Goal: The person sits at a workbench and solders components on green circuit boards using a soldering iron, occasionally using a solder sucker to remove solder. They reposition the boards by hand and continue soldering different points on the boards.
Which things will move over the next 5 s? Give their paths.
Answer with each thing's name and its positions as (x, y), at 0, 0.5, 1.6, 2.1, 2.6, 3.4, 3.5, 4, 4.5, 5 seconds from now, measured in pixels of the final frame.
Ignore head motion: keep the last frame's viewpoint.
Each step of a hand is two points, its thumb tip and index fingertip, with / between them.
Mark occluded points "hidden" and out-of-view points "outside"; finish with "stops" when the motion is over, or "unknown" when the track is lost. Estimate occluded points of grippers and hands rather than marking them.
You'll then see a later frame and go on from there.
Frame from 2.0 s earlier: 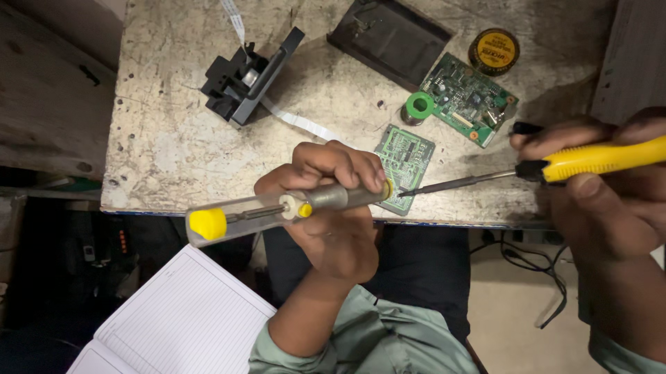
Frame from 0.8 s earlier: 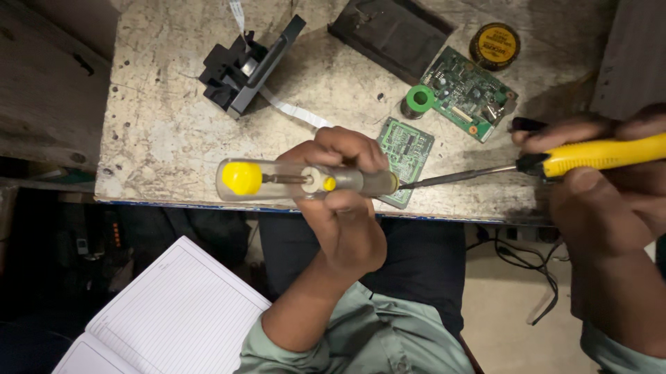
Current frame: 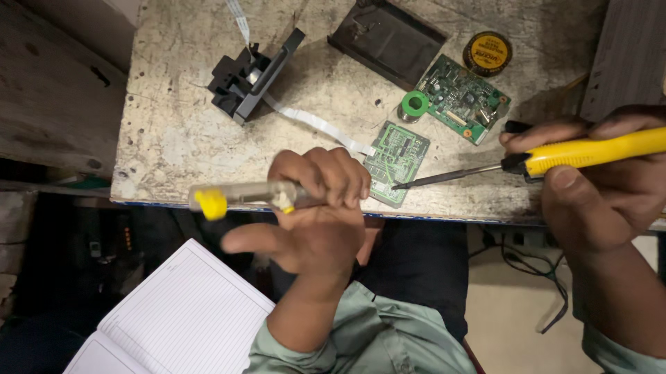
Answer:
yellow soldering iron: (547, 159) (547, 161) (548, 161) (548, 163) (553, 157) (545, 151) (548, 149) (550, 142) (561, 145) (556, 172)
clear and yellow solder sucker: (285, 194) (245, 253) (268, 201) (298, 204) (335, 208) (381, 191) (392, 184) (334, 187) (240, 184) (246, 192)
left hand: (222, 247)/(315, 198) (142, 326)/(282, 263) (232, 195)/(297, 212) (275, 235)/(315, 183) (328, 242)/(342, 188) (400, 195)/(394, 167) (412, 204)/(403, 167) (330, 220)/(347, 168) (205, 208)/(261, 168) (211, 221)/(260, 172)
right hand: (561, 165)/(592, 135) (561, 169)/(594, 139) (560, 168)/(593, 136) (562, 169)/(595, 136) (573, 168)/(606, 135) (550, 159)/(595, 126) (548, 158)/(587, 127) (551, 152)/(598, 128) (582, 156)/(595, 124) (570, 172)/(552, 152)

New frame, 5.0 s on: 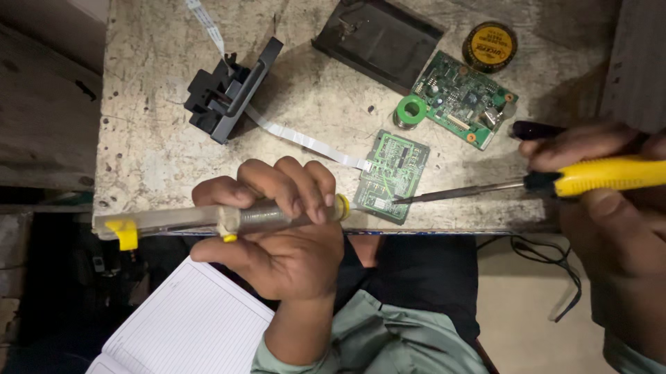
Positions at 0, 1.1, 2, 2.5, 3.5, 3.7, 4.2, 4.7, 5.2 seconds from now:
yellow soldering iron: (572, 178) (600, 131) (518, 328) (559, 297) (587, 275) (590, 272) (575, 260) (570, 218) (558, 208)
clear and yellow solder sucker: (230, 220) (265, 213) (279, 230) (288, 226) (294, 220) (297, 219) (305, 213) (309, 203) (301, 193)
left hand: (192, 255)/(244, 197) (235, 250)/(286, 194) (272, 266)/(299, 202) (277, 259)/(308, 201) (288, 257)/(310, 193) (288, 257)/(312, 192) (300, 247)/(334, 184) (307, 230)/(339, 180) (306, 227)/(326, 171)
right hand: (589, 178)/(566, 154) (611, 176)/(646, 125) (525, 327)/(537, 326) (536, 341)/(580, 298) (594, 306)/(620, 271) (590, 286)/(593, 265) (563, 268)/(602, 240) (579, 248)/(598, 237) (529, 195)/(546, 198)

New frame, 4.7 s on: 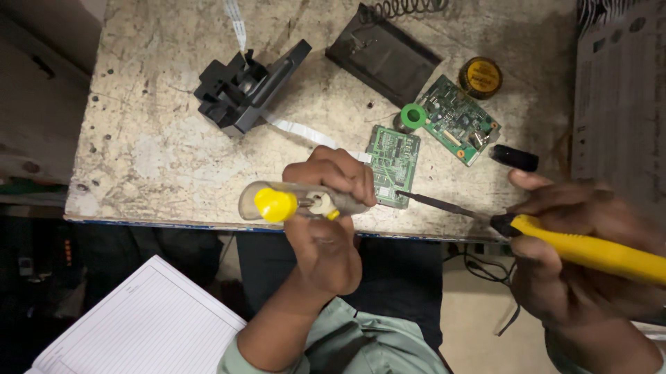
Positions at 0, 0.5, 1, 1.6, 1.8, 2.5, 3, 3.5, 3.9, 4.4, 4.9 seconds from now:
yellow soldering iron: (533, 232) (533, 220) (523, 218) (504, 281) (567, 282) (567, 265) (560, 265) (526, 260) (513, 246) (548, 237) (535, 244)
clear and yellow solder sucker: (318, 202) (313, 191) (314, 188) (341, 171) (343, 170) (371, 176) (443, 196) (270, 202) (251, 243) (250, 237) (268, 213)
left hand: (320, 226)/(345, 183) (321, 222)/(334, 173) (329, 221)/(332, 170) (354, 202)/(364, 161) (359, 203)/(371, 163) (389, 202)/(395, 173) (448, 195)/(445, 177) (266, 249)/(298, 192) (159, 346)/(275, 246) (229, 243)/(278, 243) (239, 229)/(290, 213)
right hand: (541, 257)/(554, 249) (510, 207)/(523, 211) (489, 223)/(520, 200) (488, 300)/(511, 279) (550, 254)/(563, 255) (544, 252)/(597, 252) (529, 256)/(592, 253) (505, 290)/(535, 263) (480, 278)/(517, 254) (542, 237)/(577, 221) (532, 240)/(564, 236)

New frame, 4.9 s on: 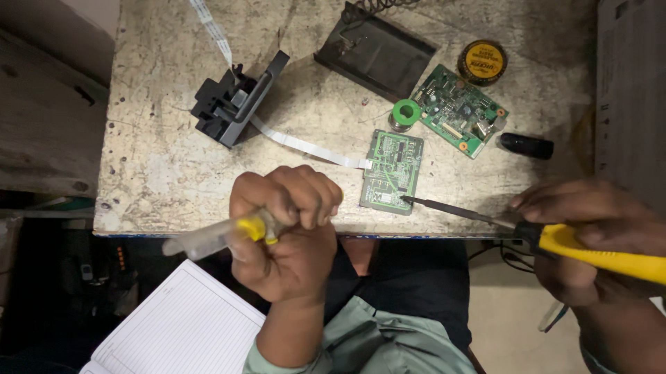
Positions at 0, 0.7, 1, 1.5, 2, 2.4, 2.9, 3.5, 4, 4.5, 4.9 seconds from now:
yellow soldering iron: (558, 240) (545, 256) (530, 277) (540, 252) (505, 303) (513, 286) (520, 237) (527, 230) (590, 228) (563, 251) (529, 249)
clear and yellow solder sucker: (262, 223) (286, 206) (301, 194) (299, 212) (333, 176) (336, 174) (331, 172) (355, 171) (382, 180) (360, 198) (302, 191)
left hand: (231, 241)/(287, 221) (263, 218)/(310, 200) (307, 216)/(306, 179) (310, 236)/(308, 178) (350, 206)/(352, 154) (349, 209)/(358, 157) (347, 204)/(353, 154) (362, 204)/(374, 157) (387, 209)/(401, 172) (371, 215)/(382, 180) (278, 217)/(313, 179)
right hand: (555, 235)/(591, 230) (562, 273)/(558, 259) (518, 311)/(540, 282) (535, 248)/(546, 242) (491, 330)/(523, 315) (495, 304)/(523, 297) (527, 238)/(520, 216) (512, 241)/(533, 220) (593, 236)/(607, 225) (536, 256)/(579, 248) (495, 288)/(532, 248)

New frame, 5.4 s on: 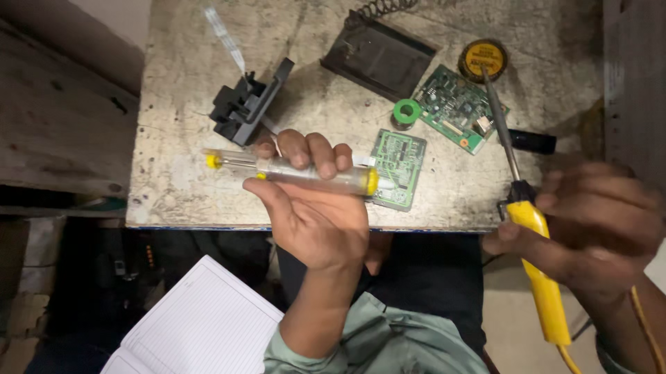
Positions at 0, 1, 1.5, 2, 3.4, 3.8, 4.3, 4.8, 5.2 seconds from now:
yellow soldering iron: (528, 218) (513, 174) (590, 129) outside outside stops
clear and yellow solder sucker: (291, 172) (247, 176) (310, 165) (292, 164) (292, 164) (292, 164) (292, 164) (294, 158) (284, 149)
green circuit board with ribbon cable: (396, 169) (396, 169) (396, 169) (396, 169) (396, 169) (396, 169) (396, 169) (396, 169) (411, 169)
left hand: (246, 182)/(274, 156) (274, 179)/(253, 131) (331, 174)/(334, 137) outside (238, 337)/(283, 311) outside outside (359, 172)/(359, 129) (335, 160)/(344, 119)
right hand: (488, 240)/(506, 241) (500, 198)/(491, 181) (587, 147)/(625, 117) (656, 6)/outside outside (447, 18)/outside (428, 73)/(464, 94) (398, 202)/(411, 116) (418, 209)/(446, 140)

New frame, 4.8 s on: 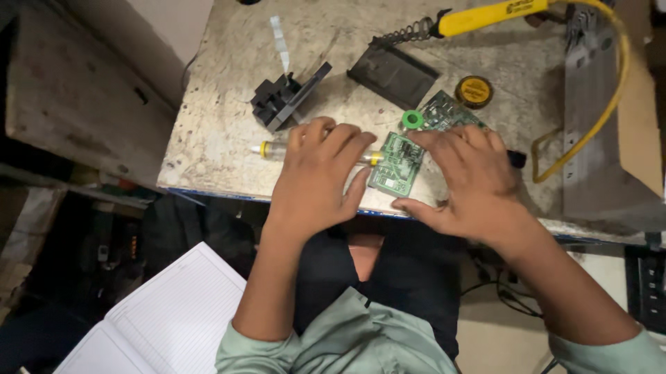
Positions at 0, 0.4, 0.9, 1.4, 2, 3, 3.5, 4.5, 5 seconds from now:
clear and yellow solder sucker: (315, 154) (307, 146) (296, 138) (289, 146) (275, 149) stops
green circuit board with ribbon cable: (398, 165) (412, 172) (409, 161) (408, 157) (413, 147) (409, 170) (416, 174) (412, 177) (409, 176)
black plastic printer part: (286, 98) (286, 98) (300, 101) (300, 100) (318, 99) stops
left hand: (366, 176)/(371, 139) (346, 164)/(359, 130) (332, 159)/(344, 111) (321, 156)/(343, 111) (364, 187)/(359, 150) (400, 181)/(396, 148) (385, 186)/(386, 147) (383, 192)/(380, 148) (377, 191)/(375, 147)
right hand: (395, 206)/(414, 134) (412, 211)/(442, 152) (407, 196)/(431, 146) (407, 190)/(431, 142) (416, 180)/(436, 143) (429, 193)/(432, 172) (449, 224)/(434, 200) (441, 226)/(421, 209) (443, 226)/(420, 203)

